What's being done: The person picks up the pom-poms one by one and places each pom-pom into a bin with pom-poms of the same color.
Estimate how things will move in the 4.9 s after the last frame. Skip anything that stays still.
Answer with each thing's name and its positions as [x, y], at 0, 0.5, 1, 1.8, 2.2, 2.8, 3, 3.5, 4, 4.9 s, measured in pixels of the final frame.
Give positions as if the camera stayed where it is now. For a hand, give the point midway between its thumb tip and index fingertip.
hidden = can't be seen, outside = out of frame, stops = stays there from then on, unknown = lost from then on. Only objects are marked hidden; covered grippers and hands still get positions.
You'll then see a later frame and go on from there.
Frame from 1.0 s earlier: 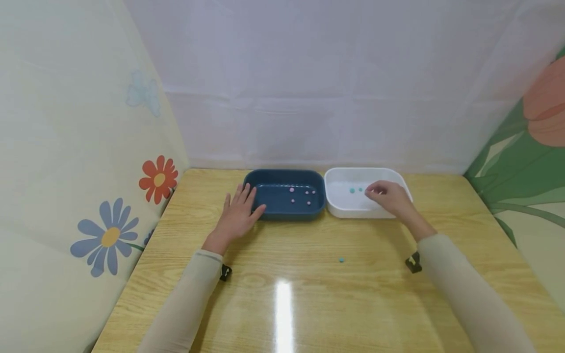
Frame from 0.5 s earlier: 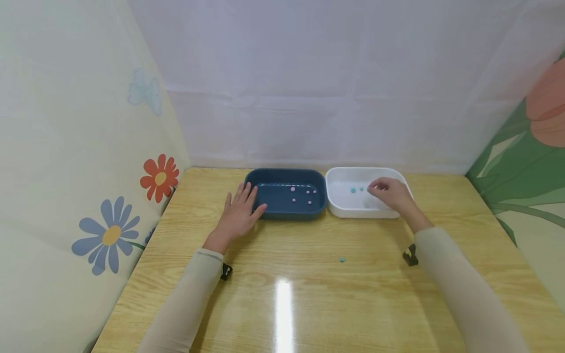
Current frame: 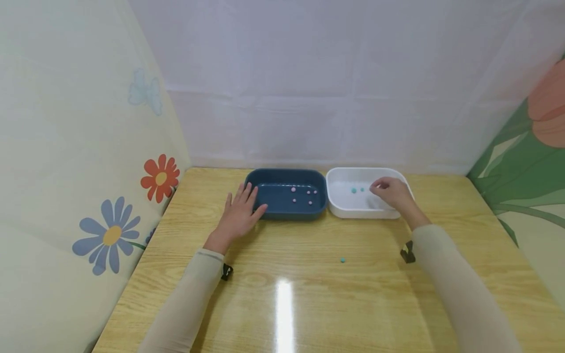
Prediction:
small teal pom-pom: [371, 190] [341, 198] stops
right hand: [362, 188] [362, 186] [362, 184] [358, 198] [357, 210] [349, 232] [347, 236] [342, 244] [338, 253] [335, 261]

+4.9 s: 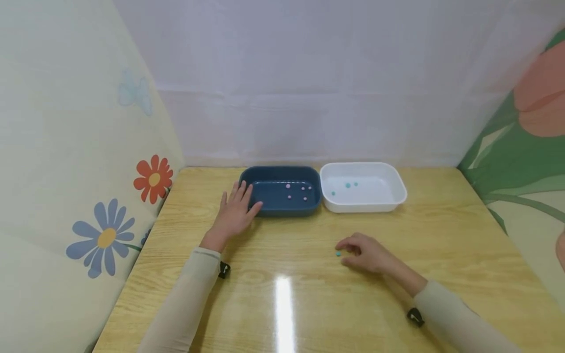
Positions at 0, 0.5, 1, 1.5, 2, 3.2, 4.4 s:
small teal pom-pom: [338, 254] [339, 255] [340, 255] [342, 255] [345, 243] [353, 214] [365, 185]
right hand: [330, 255] [329, 256] [330, 256] [332, 257] [336, 243] [345, 214] [355, 185]

